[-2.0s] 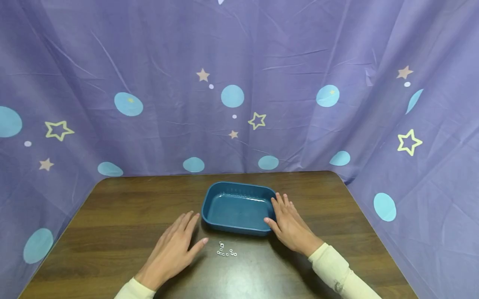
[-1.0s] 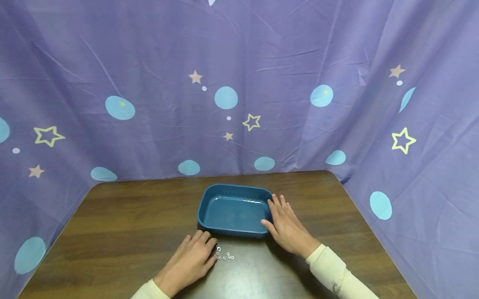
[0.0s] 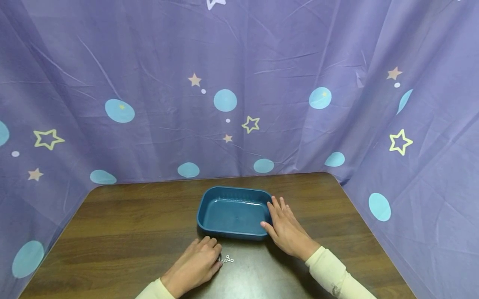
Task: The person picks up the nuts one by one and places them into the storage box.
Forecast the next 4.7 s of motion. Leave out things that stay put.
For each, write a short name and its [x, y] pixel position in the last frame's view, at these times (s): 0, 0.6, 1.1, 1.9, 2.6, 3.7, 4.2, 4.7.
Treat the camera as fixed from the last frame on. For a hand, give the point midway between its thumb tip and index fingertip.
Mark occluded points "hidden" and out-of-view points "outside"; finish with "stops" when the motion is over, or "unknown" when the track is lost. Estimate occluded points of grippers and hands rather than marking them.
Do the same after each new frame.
larger silver hex nut: hidden hidden hidden [230, 228] [229, 221] hidden hidden [230, 218]
left hand: [214, 259] [212, 258] [215, 256] [222, 227] [223, 219] [223, 217] [225, 215] [222, 219]

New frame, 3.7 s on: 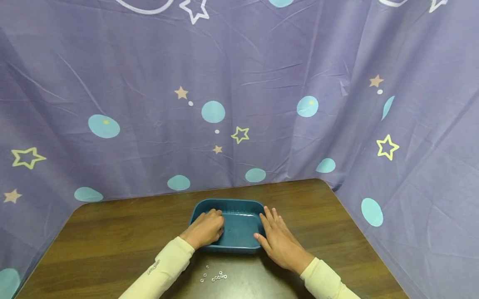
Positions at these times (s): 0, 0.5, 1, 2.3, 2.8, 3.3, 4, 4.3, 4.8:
left hand: [215, 229] [217, 227] [213, 232] [197, 262] [205, 271] [217, 275] stops

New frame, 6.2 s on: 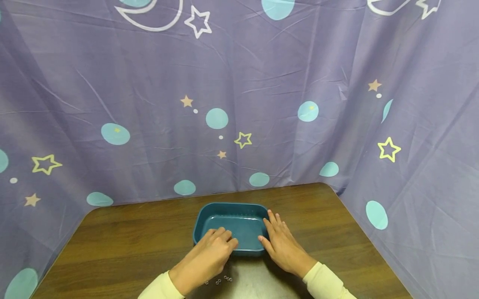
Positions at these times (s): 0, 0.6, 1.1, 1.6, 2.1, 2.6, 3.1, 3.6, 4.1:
left hand: [225, 249] [224, 234] [229, 230] [231, 232] [232, 232] [226, 236] [219, 245] [230, 265] [237, 280]

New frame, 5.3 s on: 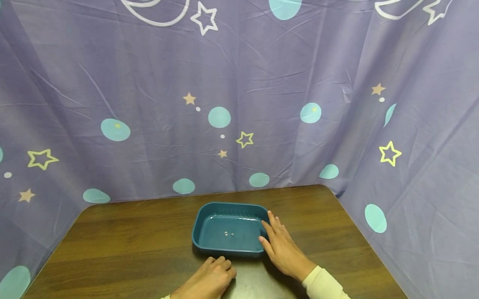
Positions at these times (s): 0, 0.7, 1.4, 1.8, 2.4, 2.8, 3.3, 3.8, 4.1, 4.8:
left hand: [225, 284] [232, 291] [230, 282] [219, 260] [223, 237] [225, 226] [233, 222] [245, 226] [253, 230] [249, 231]

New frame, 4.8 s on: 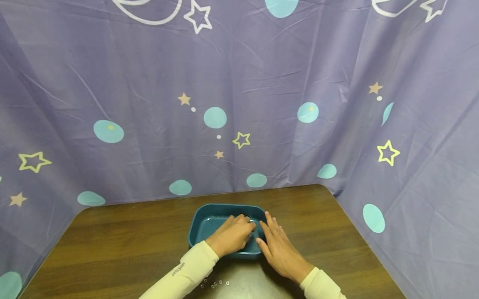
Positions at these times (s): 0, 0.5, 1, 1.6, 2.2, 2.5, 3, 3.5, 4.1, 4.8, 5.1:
left hand: [246, 232] [225, 246] [208, 266] [206, 280] [204, 287] [207, 290] [208, 290] [210, 291] [207, 282] [202, 260] [204, 250]

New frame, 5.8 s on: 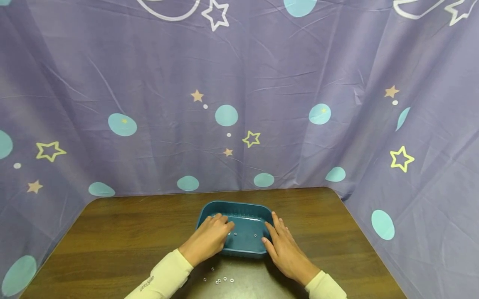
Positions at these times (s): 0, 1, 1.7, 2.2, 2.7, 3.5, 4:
left hand: [223, 232] [220, 230] [216, 247] [213, 270] [218, 283] [224, 280] [223, 285]

